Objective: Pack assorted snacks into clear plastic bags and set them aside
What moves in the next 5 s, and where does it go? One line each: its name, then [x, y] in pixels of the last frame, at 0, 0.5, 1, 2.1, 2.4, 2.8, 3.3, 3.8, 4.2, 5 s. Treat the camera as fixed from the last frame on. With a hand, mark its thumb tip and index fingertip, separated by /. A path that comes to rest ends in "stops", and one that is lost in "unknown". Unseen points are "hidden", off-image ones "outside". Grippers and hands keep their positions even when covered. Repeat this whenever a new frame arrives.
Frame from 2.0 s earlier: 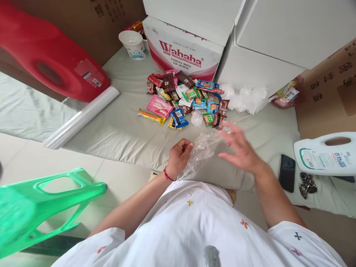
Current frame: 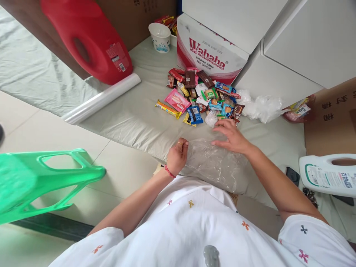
clear plastic wrap sheet: [216, 162] [211, 158] [209, 155] [224, 152] [212, 147] [201, 145] stops
blue snack packet: [195, 114] [195, 114] [195, 114] [195, 114] [195, 114] [195, 108] [189, 111] [216, 130] [206, 146] [194, 147]
small yellow snack packet: [188, 119] [188, 119] [188, 119] [188, 119] [188, 119] [188, 119] [187, 119] [207, 127] [194, 143] hidden
left hand: [187, 143]/[188, 147] [185, 146]/[185, 149] [180, 149]/[182, 152] [203, 153]/[210, 150] [189, 143]/[190, 134] [190, 147]/[190, 135] [189, 147]/[190, 136] [189, 147]/[188, 134] [184, 142]/[186, 131] [185, 142]/[186, 130]
right hand: [211, 144]/[211, 131] [214, 125]/[211, 125] [211, 122]/[206, 123] [185, 123]/[183, 126] [194, 99]/[196, 99] [192, 111]/[194, 104] [183, 120]/[192, 107] [212, 133]/[196, 120] [199, 153]/[196, 134] [198, 153]/[194, 138]

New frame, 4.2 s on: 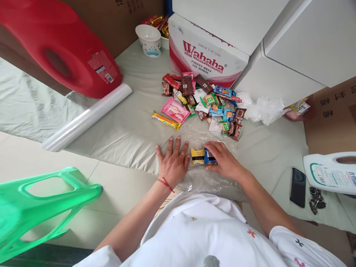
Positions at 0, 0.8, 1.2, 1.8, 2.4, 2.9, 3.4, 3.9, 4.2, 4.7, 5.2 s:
clear plastic wrap sheet: [207, 169] [207, 169] [207, 169] [207, 169] [207, 169] [207, 169] [198, 164] [205, 174] [217, 169] [216, 171] [218, 168]
blue snack packet: [210, 156] [197, 157] [203, 156] [203, 156] [203, 156] [203, 156] [203, 156] [195, 164] hidden hidden hidden
brown chocolate snack packet: [235, 131] [235, 131] [235, 131] [223, 142] [204, 159] [205, 159] [204, 157] [206, 160] [207, 164] [209, 158] [211, 156]
right hand: [205, 167]/[199, 147] [203, 166]/[197, 151] [217, 147]/[220, 134] unknown

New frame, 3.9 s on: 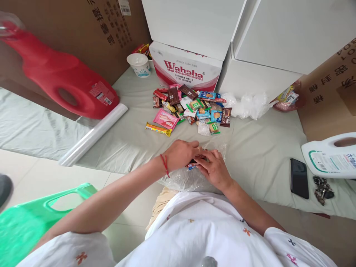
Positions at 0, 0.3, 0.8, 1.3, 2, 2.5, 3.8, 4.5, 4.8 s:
clear plastic wrap sheet: [189, 171] [201, 165] [200, 167] [205, 165] [204, 168] [203, 162] [212, 158] stops
crumpled clear plastic wrap: [204, 129] [204, 129] [204, 129] [204, 129] [204, 129] [204, 129] [204, 129] [204, 129] [215, 127]
blue snack packet: [191, 166] hidden hidden hidden hidden hidden [201, 160] [200, 159] [196, 160]
brown chocolate snack packet: [195, 159] [195, 163] [197, 157] [199, 155] [201, 156] [198, 152] [203, 154] [203, 155] [203, 159]
left hand: [198, 154]/[196, 154] [197, 168]/[197, 161] [195, 165]/[195, 163] [198, 166]/[207, 164] [197, 164]/[209, 155] [208, 176]/[207, 153] [199, 147]/[198, 150] [199, 145]/[198, 148] [199, 144]/[198, 147]
right hand: [198, 165]/[191, 159] [201, 165]/[193, 160] [209, 154]/[207, 157] [216, 183]/[213, 175] [213, 158]/[209, 158] [205, 150]/[205, 154] [218, 158]/[219, 137] [218, 147]/[219, 147] [210, 158]/[204, 152]

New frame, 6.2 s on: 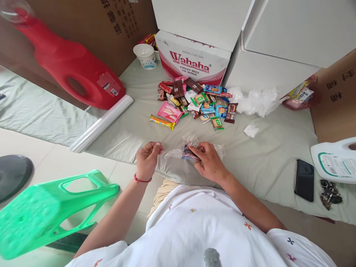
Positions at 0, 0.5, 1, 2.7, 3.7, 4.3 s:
clear plastic wrap sheet: [186, 152] [187, 153] [176, 156] [176, 158] [180, 160] [186, 159]
blue snack packet: [187, 154] [187, 155] [186, 161] [183, 161] [183, 163] [186, 162]
brown chocolate snack packet: [191, 151] [190, 152] [186, 156] [184, 155] [184, 157] [188, 155]
left hand: [159, 143]/[161, 147] [182, 145]/[185, 133] [164, 152]/[165, 146] [159, 154]/[162, 147] [175, 153]/[170, 157] [185, 153]/[188, 150]
right hand: [199, 161]/[188, 147] [199, 161]/[188, 148] [195, 162]/[182, 150] [194, 163]/[181, 151] [192, 163]/[180, 153] [197, 161]/[185, 145]

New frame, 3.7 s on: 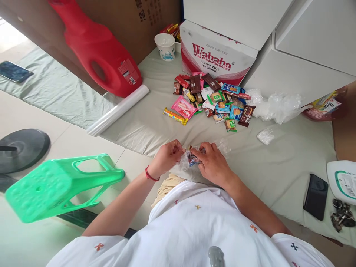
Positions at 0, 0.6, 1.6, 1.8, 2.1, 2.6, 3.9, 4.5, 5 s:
clear plastic wrap sheet: [190, 157] [198, 158] [214, 153] [211, 151] [205, 149] [194, 151] [193, 157] [215, 155] [350, 126]
blue snack packet: [193, 161] [196, 160] hidden hidden hidden hidden [194, 152] [214, 151] [326, 133]
small yellow snack packet: hidden hidden hidden hidden hidden hidden [194, 161] [213, 158] outside
brown chocolate snack packet: [194, 155] [200, 154] [202, 156] [201, 157] [202, 155] hidden hidden hidden hidden
left hand: [187, 149]/[181, 153] [197, 151]/[201, 149] [203, 157]/[204, 151] [203, 157]/[204, 150] [205, 157]/[204, 150] [200, 162]/[191, 138] [194, 150]/[198, 143] [211, 143]/[208, 140] [192, 151]/[193, 152]
right hand: [202, 162]/[191, 150] [207, 160]/[197, 143] [238, 141]/[233, 140] [215, 145]/[218, 141] [212, 142]/[212, 143] [192, 161]/[192, 158] [201, 155]/[195, 146] [217, 153]/[214, 150] [340, 121]/[340, 128]

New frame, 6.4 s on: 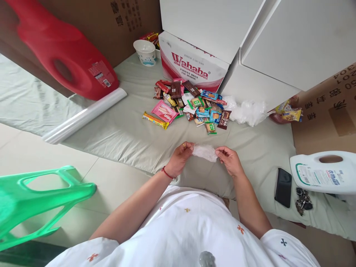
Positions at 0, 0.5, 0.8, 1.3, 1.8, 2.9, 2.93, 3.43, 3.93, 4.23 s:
crumpled clear plastic wrap: [204, 153] [202, 163] [201, 160] [202, 159] [206, 156] [201, 141] [201, 141] [192, 145] [190, 146] [198, 152]
left hand: [194, 147]/[191, 150] [204, 151]/[199, 153] [199, 150]/[201, 150] [201, 153]/[199, 150] [198, 150]/[197, 151] [174, 133]/[170, 138] [175, 133]/[171, 137] [177, 142]/[173, 145] [157, 126]/[149, 122] [194, 143]/[195, 139]
right hand: [215, 151]/[215, 152] [202, 154]/[201, 150] [209, 149]/[207, 153] [210, 149]/[208, 150] [219, 146]/[214, 145] [233, 152]/[232, 153] [234, 152]/[233, 153] [202, 136]/[203, 138] [218, 131]/[222, 135] [213, 134]/[215, 138]

